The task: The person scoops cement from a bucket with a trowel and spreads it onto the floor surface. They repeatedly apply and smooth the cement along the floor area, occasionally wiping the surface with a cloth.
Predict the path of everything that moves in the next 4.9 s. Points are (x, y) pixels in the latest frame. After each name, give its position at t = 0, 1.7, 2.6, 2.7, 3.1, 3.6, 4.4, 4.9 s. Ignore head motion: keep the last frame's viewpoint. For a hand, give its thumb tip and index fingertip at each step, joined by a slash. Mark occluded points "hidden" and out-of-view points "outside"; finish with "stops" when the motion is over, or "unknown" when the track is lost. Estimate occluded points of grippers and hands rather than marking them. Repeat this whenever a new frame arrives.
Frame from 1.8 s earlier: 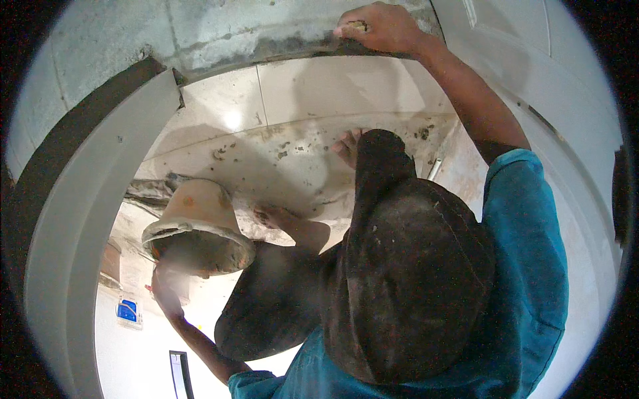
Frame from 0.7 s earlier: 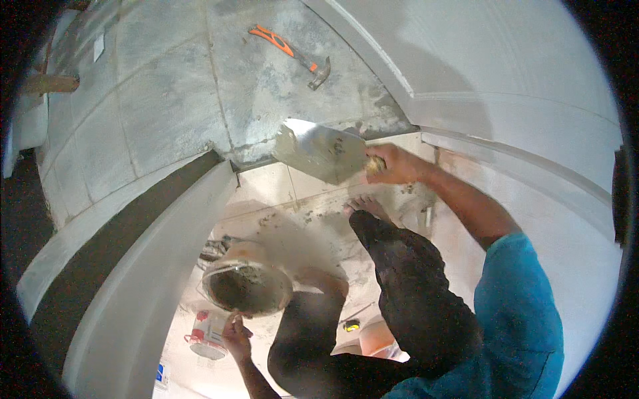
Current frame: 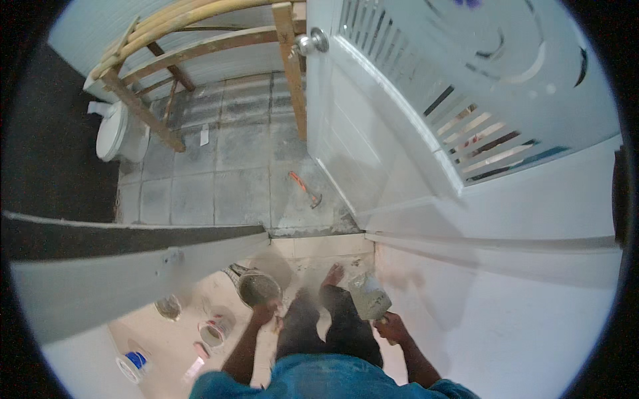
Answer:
wooden-handled cement trowel: (370, 302) (322, 71) (272, 143) (261, 175) (242, 183) (266, 211) (298, 267) (284, 276)
white panel door with metal knob: (419, 130) (482, 143) (392, 144) (384, 130) (391, 107) (407, 108) stops
left hand: (273, 306)/(277, 301) (365, 57)/(370, 48) (372, 58)/(382, 46) (374, 54)/(384, 44) (363, 41)/(363, 29) (255, 109)/(255, 108) (287, 236)/(286, 233) (283, 254)/(283, 254)
right hand: (373, 326)/(375, 324) (315, 89)/(320, 85) (260, 121)/(263, 124) (249, 144)/(251, 148) (234, 160)/(233, 163) (259, 177)/(257, 177) (307, 244)/(304, 245) (297, 260)/(294, 262)

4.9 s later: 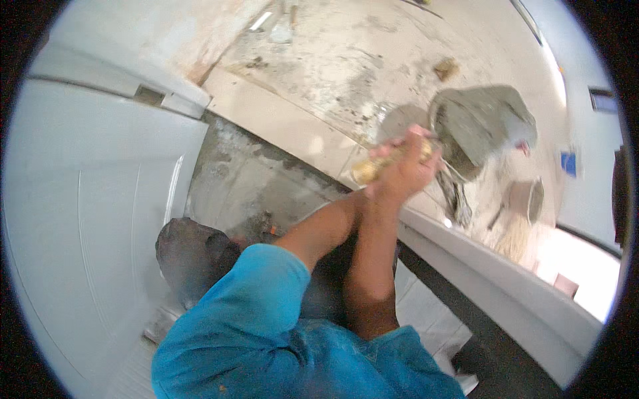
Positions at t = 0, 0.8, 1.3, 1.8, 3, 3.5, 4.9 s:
wooden-handled cement trowel: (474, 128) (511, 187) (274, 178) (248, 242) (283, 243) (288, 202) (270, 155)
cement bucket with wire handle: (454, 145) (389, 137) (221, 222) (203, 256) (208, 266) (209, 260) (206, 252)
left hand: (398, 163)/(394, 161) (359, 151)/(357, 137) (192, 241)/(193, 223) (174, 246)/(183, 226) (181, 242)/(188, 219) (174, 248)/(176, 221) (171, 249)/(170, 224)
right hand: (414, 131)/(419, 133) (466, 196)/(455, 174) (320, 211)/(323, 203) (283, 244)/(288, 231) (316, 247)/(308, 239) (310, 224)/(313, 212) (282, 184)/(290, 173)

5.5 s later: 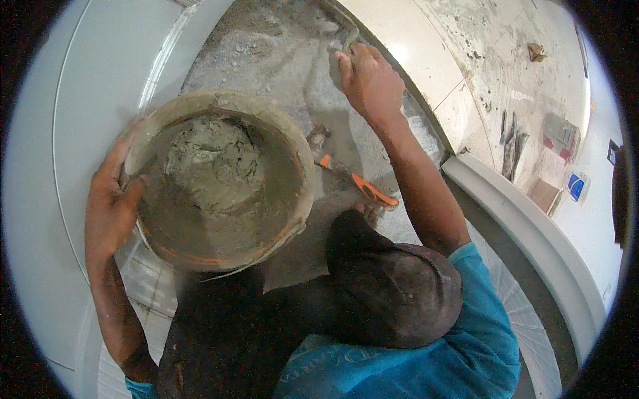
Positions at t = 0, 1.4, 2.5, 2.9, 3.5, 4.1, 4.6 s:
wooden-handled cement trowel: (344, 22) (362, 28) (347, 146) (350, 129) (286, 157) (282, 125) (331, 33)
cement bucket with wire handle: (220, 182) (230, 184) (268, 196) (265, 197) (257, 195) (253, 195) (234, 173)
left hand: (136, 183)/(136, 129) (154, 195)/(148, 167) (215, 145)/(202, 108) (209, 143)/(207, 108) (191, 133)/(195, 102) (186, 139)/(193, 103) (132, 164)/(135, 140)
right hand: (343, 57)/(358, 51) (359, 70)/(373, 61) (403, 177)/(404, 161) (396, 162)/(400, 146) (341, 180)/(340, 157) (350, 167)/(355, 146) (351, 87)/(366, 75)

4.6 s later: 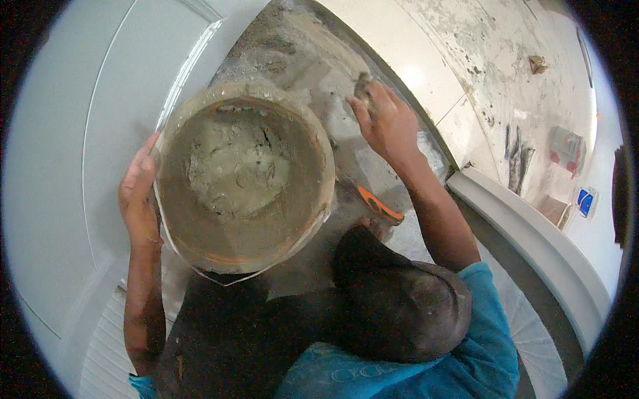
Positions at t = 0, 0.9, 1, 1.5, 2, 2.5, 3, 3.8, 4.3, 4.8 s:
wooden-handled cement trowel: (337, 52) (355, 49) (344, 33) (334, 21) (319, 9) (321, 13) (321, 15) (329, 22) (339, 58) (343, 44)
right hand: (356, 103)/(371, 91) (357, 74)/(373, 70) (346, 69)/(361, 63) (327, 52)/(342, 48) (314, 37)/(329, 38) (317, 38)/(334, 39) (318, 44)/(334, 40) (337, 67)/(351, 59) (364, 83)/(374, 81) (358, 89)/(368, 83)

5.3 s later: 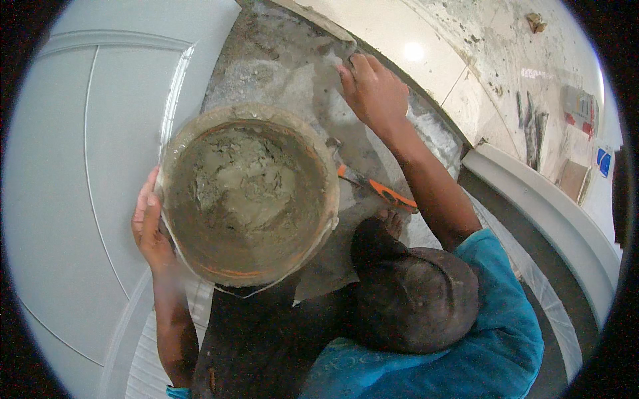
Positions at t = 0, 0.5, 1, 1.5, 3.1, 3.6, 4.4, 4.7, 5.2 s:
wooden-handled cement trowel: (321, 24) (335, 34) (349, 45) (366, 54) (409, 98) (404, 126) (312, 176) (374, 179) (344, 173)
cement bucket with wire handle: (247, 194) (246, 195) (244, 195) (241, 194) (230, 191) (225, 188) (257, 172) (264, 166) (281, 150)
right hand: (341, 70)/(351, 59) (356, 82)/(368, 74) (371, 94)/(382, 85) (386, 106)/(396, 98) (426, 146)/(435, 138) (420, 181)/(425, 165) (384, 207)/(381, 198) (425, 211)/(429, 207) (406, 189)/(403, 176)

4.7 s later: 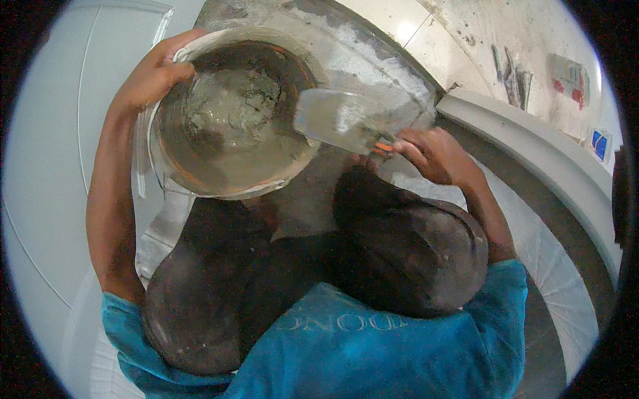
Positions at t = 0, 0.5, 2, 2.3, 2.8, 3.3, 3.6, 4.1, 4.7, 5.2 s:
wooden-handled cement trowel: (344, 122) (319, 122) (361, 17) (535, 80) (584, 107) hidden outside stops
cement bucket with wire handle: (238, 113) (253, 99) (239, 114) (317, 17) outside outside stops
small putty knife: hidden hidden hidden hidden hidden hidden hidden outside outside (298, 12)
left hand: (189, 76)/(214, 40) (222, 46)/(248, 23) (170, 143)/(188, 169) unknown
right hand: (396, 146)/(403, 146) (381, 134)/(375, 118) (488, 239)/(469, 146) (505, 249)/(523, 173) (573, 135)/(551, 118) unknown

